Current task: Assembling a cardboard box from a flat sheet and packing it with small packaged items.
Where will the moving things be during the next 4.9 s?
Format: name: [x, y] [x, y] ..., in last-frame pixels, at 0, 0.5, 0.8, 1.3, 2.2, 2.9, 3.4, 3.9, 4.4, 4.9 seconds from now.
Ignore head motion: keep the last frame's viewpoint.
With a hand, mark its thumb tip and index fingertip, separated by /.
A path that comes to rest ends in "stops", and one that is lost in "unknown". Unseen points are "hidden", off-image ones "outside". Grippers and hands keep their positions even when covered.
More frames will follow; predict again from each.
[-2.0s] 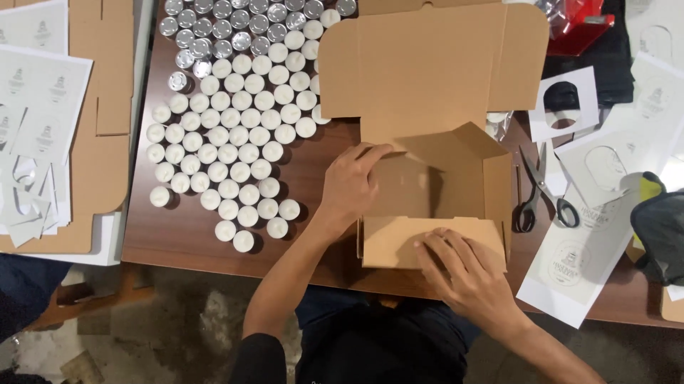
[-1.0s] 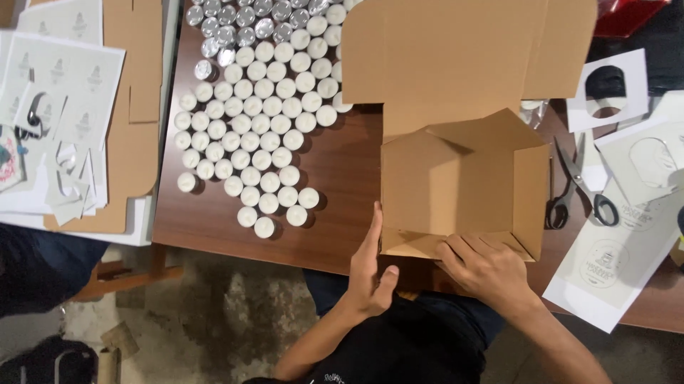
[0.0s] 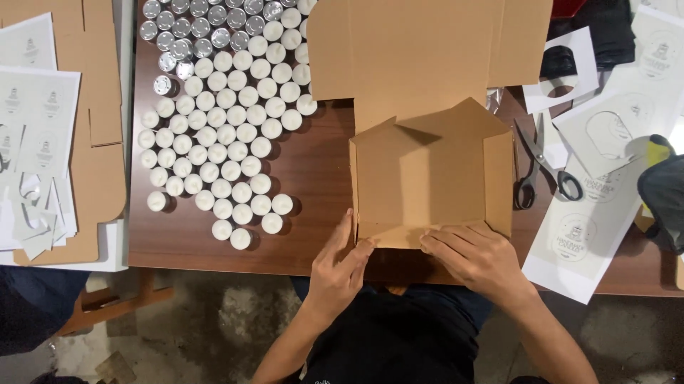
brown cardboard mailer box: [430, 126] [423, 125] [421, 124] [422, 124] [421, 133] [419, 136] [419, 131] [424, 127] [426, 133] [430, 136]
left hand: [367, 248]/[373, 241] [367, 246]/[373, 247] [375, 243]/[375, 244] [372, 241]/[371, 247] [396, 255]/[400, 251] [370, 153]/[381, 145] [419, 159]/[448, 134] [425, 162]/[451, 137] stops
right hand: [433, 241]/[425, 242] [429, 242]/[423, 238] [430, 242]/[428, 239] [461, 247]/[454, 236] [470, 145]/[464, 142] [464, 146]/[458, 144] [460, 150]/[457, 145] [529, 47]/[568, 17] [559, 28]/outside [540, 81]/[567, 64]

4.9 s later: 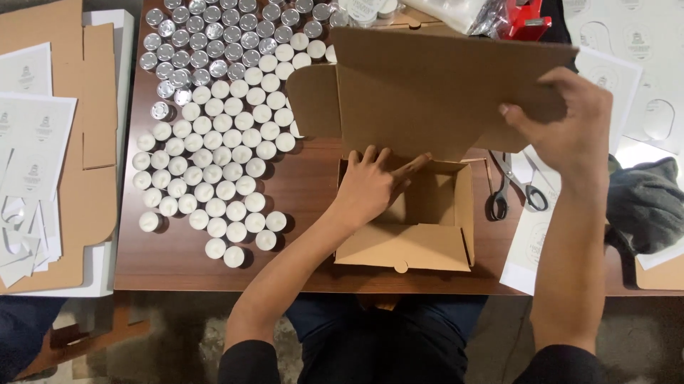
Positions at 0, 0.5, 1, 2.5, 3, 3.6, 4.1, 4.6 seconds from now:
brown cardboard mailer box: [411, 155] [411, 178] [402, 179] [410, 204] [403, 208] [407, 196] [413, 192] [410, 177]
left hand: [407, 178]/[428, 155] [384, 179]/[417, 159] [342, 174]/[294, 143] [336, 211]/[345, 215] [325, 222]/[325, 206] [329, 178]/[333, 165] [351, 177]/[337, 169] [344, 179]/[329, 145]
right hand: [500, 106]/[521, 93] [504, 150]/[519, 146] [513, 152]/[518, 154] [489, 203]/[484, 203] [497, 218]/[477, 220] [497, 175]/[505, 156] [505, 172]/[503, 133] [485, 165]/[483, 152]

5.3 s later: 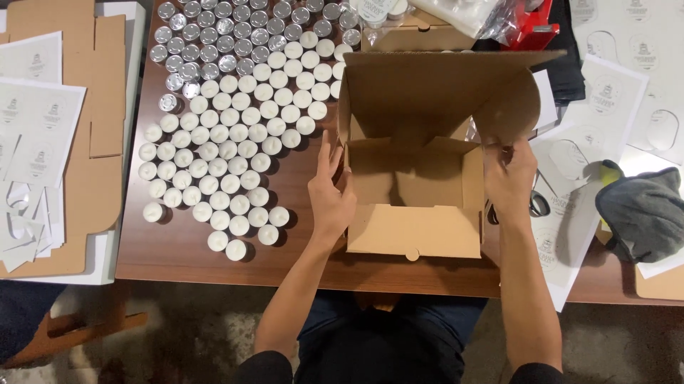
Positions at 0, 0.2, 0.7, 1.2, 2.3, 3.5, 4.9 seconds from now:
left hand: [345, 175]/[322, 132] [344, 173]/[325, 131] [346, 174]/[332, 129] [344, 173]/[338, 129] [358, 172]/[361, 139] [404, 246]/[397, 230] [361, 249]/[372, 236]
right hand: [499, 146]/[498, 129] [484, 142]/[494, 124] [487, 146]/[491, 134] [493, 138]/[502, 126] [459, 169]/[455, 145] [454, 171]/[454, 145] [439, 251]/[426, 237]

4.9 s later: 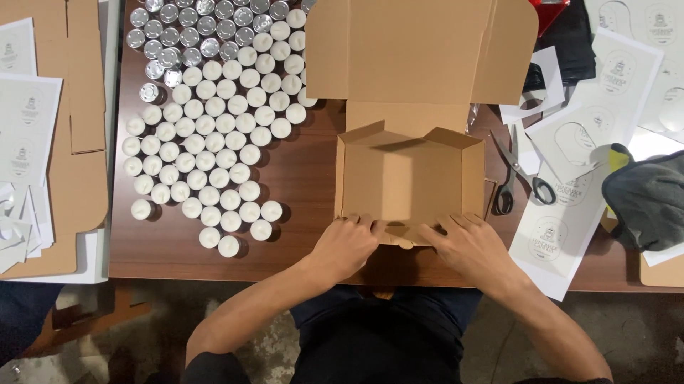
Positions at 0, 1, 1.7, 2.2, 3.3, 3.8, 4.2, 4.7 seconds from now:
left hand: [360, 243]/[371, 229] [363, 244]/[365, 246] [369, 242]/[366, 250] [369, 241]/[366, 250] [365, 155]/[377, 139] [371, 156]/[379, 154] [367, 153]/[377, 143] [324, 104]/[277, 76]
right hand: [441, 243]/[427, 228] [442, 257]/[435, 246] [442, 251]/[436, 245] [434, 249]/[429, 247] [450, 159]/[443, 143] [508, 61]/[540, 27] [517, 48]/[538, 39] [506, 47]/[528, 31]

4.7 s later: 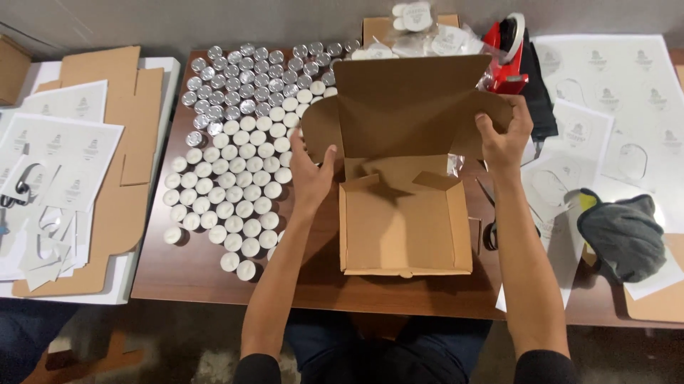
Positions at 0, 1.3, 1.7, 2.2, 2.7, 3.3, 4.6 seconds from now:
brown cardboard mailer box: [404, 171] [404, 179] [398, 184] [399, 192] [400, 190] [403, 193] [418, 233]
left hand: [339, 147]/[304, 126] [346, 185]/[340, 153] [354, 188]/[321, 145] [361, 206]/[321, 148] [362, 195]/[313, 150] [351, 220]/[360, 200] [363, 222]/[360, 203]
right hand: [478, 111]/[493, 100] [452, 179]/[481, 134] [438, 182]/[473, 134] [430, 191]/[480, 137] [434, 198]/[446, 176] [426, 103]/[450, 63] [470, 284]/[465, 273]

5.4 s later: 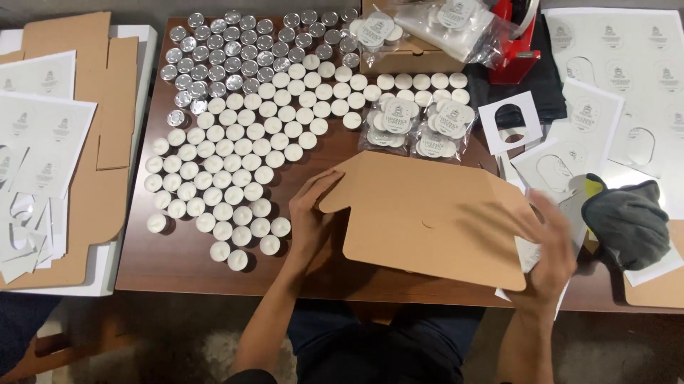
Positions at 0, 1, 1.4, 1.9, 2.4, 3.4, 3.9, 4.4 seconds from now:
brown cardboard mailer box: [427, 215] [429, 177] [425, 187] [425, 199] [435, 228] [429, 236] [414, 219] [410, 227]
left hand: [342, 197]/[342, 173] [356, 200]/[354, 168] [369, 195]/[362, 184] [363, 191]/[360, 197] [370, 214]/[354, 195] [380, 241]/[366, 193] [365, 240]/[364, 180] [364, 246]/[367, 195]
right hand: [477, 285]/[507, 220] [492, 202]/[516, 172] [492, 200]/[499, 204] [490, 208]/[497, 206] [491, 213]/[510, 202] [476, 213]/[480, 190] [474, 222]/[495, 186] [464, 227]/[481, 195]

